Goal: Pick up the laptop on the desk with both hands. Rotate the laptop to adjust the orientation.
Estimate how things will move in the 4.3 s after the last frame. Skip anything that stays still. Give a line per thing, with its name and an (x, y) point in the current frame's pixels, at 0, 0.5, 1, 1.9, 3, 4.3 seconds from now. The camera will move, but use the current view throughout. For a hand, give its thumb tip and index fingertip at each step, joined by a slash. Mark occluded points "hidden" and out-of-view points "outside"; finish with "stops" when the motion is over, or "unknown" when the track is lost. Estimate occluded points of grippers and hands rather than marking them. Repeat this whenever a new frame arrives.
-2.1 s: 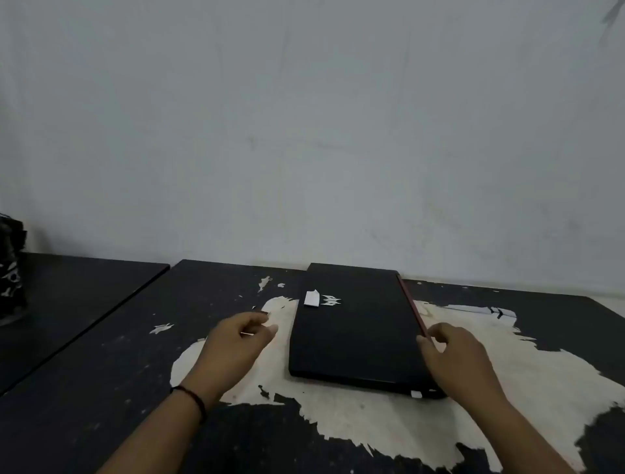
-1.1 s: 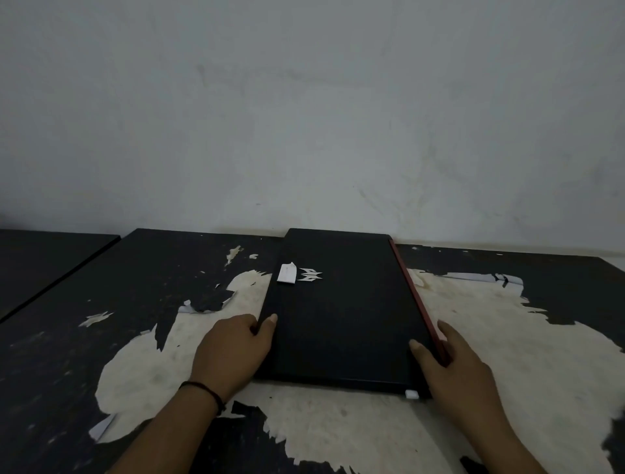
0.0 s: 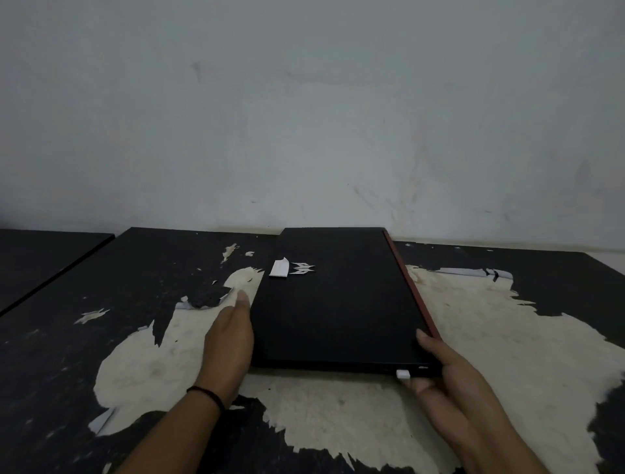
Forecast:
black laptop with red trim: (338, 296) (331, 298) (334, 297) (348, 304) (333, 285) (335, 265)
left hand: (235, 285)/(252, 303) (260, 298)/(278, 301) (271, 315)/(285, 303) (277, 297)/(294, 295) (251, 298)/(251, 293) (275, 288)/(280, 302)
right hand: (412, 333)/(401, 327) (420, 326)/(408, 321) (515, 299)/(436, 299) (416, 338)/(405, 309) (428, 313)/(418, 305) (424, 266)/(429, 267)

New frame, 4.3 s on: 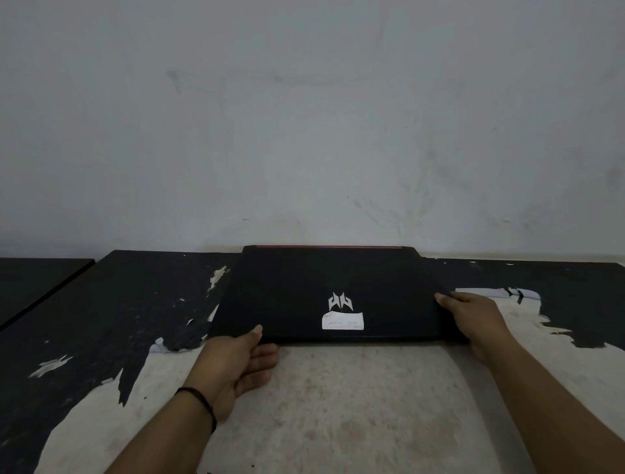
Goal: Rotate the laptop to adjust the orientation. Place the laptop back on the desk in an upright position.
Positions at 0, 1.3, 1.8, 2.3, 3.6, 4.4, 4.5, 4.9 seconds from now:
black laptop with red trim: (334, 293) (333, 293) (334, 295) (332, 300) (326, 446) (326, 466) (325, 466) (326, 473)
left hand: (264, 326)/(271, 342) (242, 291)/(231, 317) (248, 284)/(247, 292) (247, 296)/(239, 291) outside/(151, 437) outside/(144, 454) outside/(142, 468) outside
right hand: (437, 291)/(444, 291) (424, 290)/(447, 323) (427, 287)/(432, 305) (431, 298)/(438, 307) (520, 467)/(519, 447) outside/(518, 460) outside/(518, 455) outside/(525, 467)

